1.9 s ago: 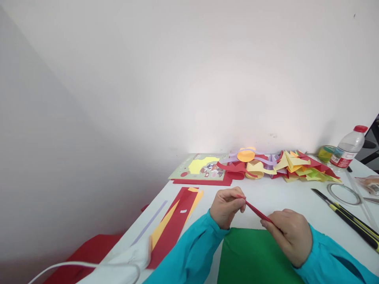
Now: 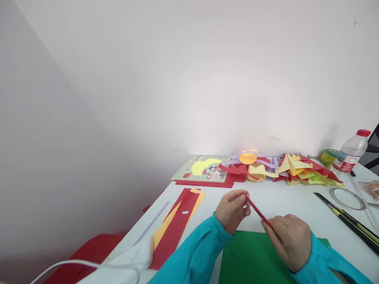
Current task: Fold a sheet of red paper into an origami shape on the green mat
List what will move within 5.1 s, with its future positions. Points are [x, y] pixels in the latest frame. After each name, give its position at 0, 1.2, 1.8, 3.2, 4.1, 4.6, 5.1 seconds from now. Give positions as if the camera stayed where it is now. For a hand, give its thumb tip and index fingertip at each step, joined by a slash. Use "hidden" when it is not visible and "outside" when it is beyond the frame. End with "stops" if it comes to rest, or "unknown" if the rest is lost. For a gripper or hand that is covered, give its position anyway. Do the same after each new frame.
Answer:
folded red origami paper: [267, 222] [266, 226] [266, 227] [272, 242] [274, 246] [279, 245] [277, 244]
left hand: [246, 196]/[247, 194] [244, 194]/[245, 200] [241, 187]/[244, 189] [247, 193]/[248, 196] [248, 195]/[248, 200] [266, 228]/[268, 222] [261, 214]/[262, 224]
right hand: [267, 221]/[270, 234] [265, 226]/[269, 239] [264, 225]/[270, 240] [267, 227]/[273, 252] [265, 228]/[272, 251] [267, 229]/[275, 247] [267, 235]/[276, 252]

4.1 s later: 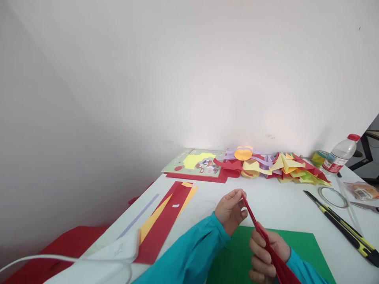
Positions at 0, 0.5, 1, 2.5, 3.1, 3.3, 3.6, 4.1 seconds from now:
folded red origami paper: [266, 241] [271, 240] [269, 239] [261, 232] [259, 217] [258, 219] [257, 220] [259, 208]
left hand: [243, 191]/[243, 196] [260, 223]/[261, 218] [255, 210]/[255, 220] [257, 208]/[254, 220] [259, 218]/[261, 219] [259, 223]/[261, 218] [261, 222]/[262, 221] [255, 212]/[259, 206]
right hand: [258, 224]/[263, 246] [260, 225]/[267, 242] [260, 230]/[267, 246] [254, 215]/[261, 231] [261, 219]/[264, 230] [260, 220]/[265, 230] [261, 222]/[263, 229] [267, 208]/[262, 207]

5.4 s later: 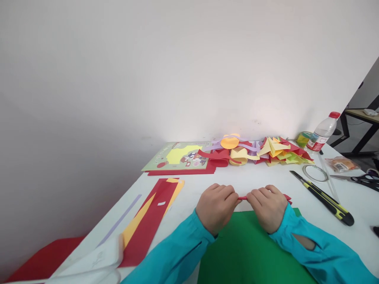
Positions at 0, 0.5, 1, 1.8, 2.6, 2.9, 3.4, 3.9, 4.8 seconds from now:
folded red origami paper: [244, 199] [245, 201] [243, 204] [241, 202] [243, 205] [240, 199] [236, 212] [229, 204] [226, 203]
left hand: [240, 197]/[236, 202] [239, 200]/[239, 205] [239, 202]/[237, 207] [239, 201]/[236, 206] [242, 204]/[241, 205] [233, 203]/[239, 201] [230, 213]/[235, 213] [221, 207]/[228, 205] [221, 205]/[228, 203]
right hand: [251, 195]/[250, 200] [246, 199]/[253, 207] [245, 200]/[252, 208] [247, 198]/[246, 200] [244, 200]/[244, 202] [244, 200]/[247, 200] [238, 210]/[238, 209] [245, 204]/[244, 203] [247, 202]/[244, 199]

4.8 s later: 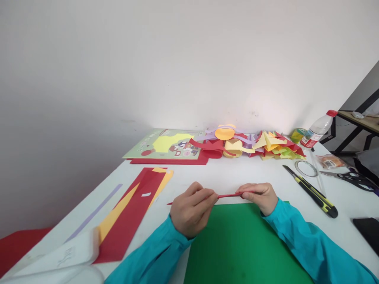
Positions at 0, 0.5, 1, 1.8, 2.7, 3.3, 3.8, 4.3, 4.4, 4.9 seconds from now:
folded red origami paper: [220, 196] [220, 195] [218, 191] [220, 195] [219, 195] [220, 195] [223, 204] [223, 199] [221, 197] [215, 190]
left hand: [214, 199]/[222, 197] [213, 198]/[221, 196] [211, 197]/[219, 195] [212, 199]/[221, 197] [211, 199]/[220, 196] [211, 199]/[220, 198] [222, 212]/[228, 209] [215, 204]/[222, 203] [213, 201]/[220, 200] [207, 195]/[215, 193]
right hand: [242, 196]/[239, 193] [244, 194]/[238, 190] [257, 180]/[248, 179] [243, 195]/[241, 189] [243, 196]/[244, 190] [240, 197]/[239, 195] [233, 209]/[228, 210] [243, 201]/[236, 201] [246, 197]/[238, 197] [252, 187]/[246, 186]

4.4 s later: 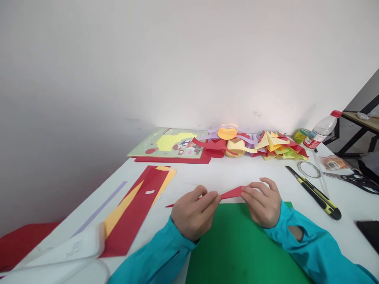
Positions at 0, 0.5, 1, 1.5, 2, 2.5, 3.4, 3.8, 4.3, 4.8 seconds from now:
folded red origami paper: [223, 196] [217, 189] [220, 191] [221, 192] [226, 199] [228, 203] [222, 193] [222, 193] [222, 194] [224, 184]
left hand: [215, 199]/[223, 199] [210, 194]/[218, 192] [211, 196]/[220, 196] [214, 196]/[222, 194] [221, 201]/[228, 200] [225, 209]/[231, 207] [216, 199]/[224, 197] [216, 199]/[224, 197] [217, 199]/[224, 197] [212, 189]/[213, 190]
right hand: [248, 196]/[240, 196] [254, 187]/[248, 186] [247, 192]/[242, 189] [248, 191]/[242, 190] [239, 204]/[233, 203] [238, 209]/[231, 208] [243, 195]/[241, 193] [243, 194]/[241, 192] [244, 197]/[246, 196] [252, 183]/[247, 186]

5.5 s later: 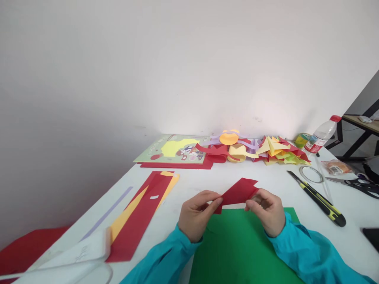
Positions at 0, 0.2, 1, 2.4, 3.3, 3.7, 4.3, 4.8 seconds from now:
folded red origami paper: [232, 194] [232, 198] [235, 209] [247, 225] [236, 224] stops
left hand: [221, 199]/[223, 200] [221, 203]/[226, 201] [227, 216]/[233, 214] [244, 254]/[246, 240] [229, 232]/[228, 240] [231, 236]/[226, 241] stops
right hand: [246, 200]/[245, 200] [248, 197]/[245, 202] [258, 181]/[246, 191] [257, 219]/[254, 221] [237, 235]/[240, 237] [237, 237]/[241, 240] [237, 237]/[242, 239] [237, 237]/[244, 237]

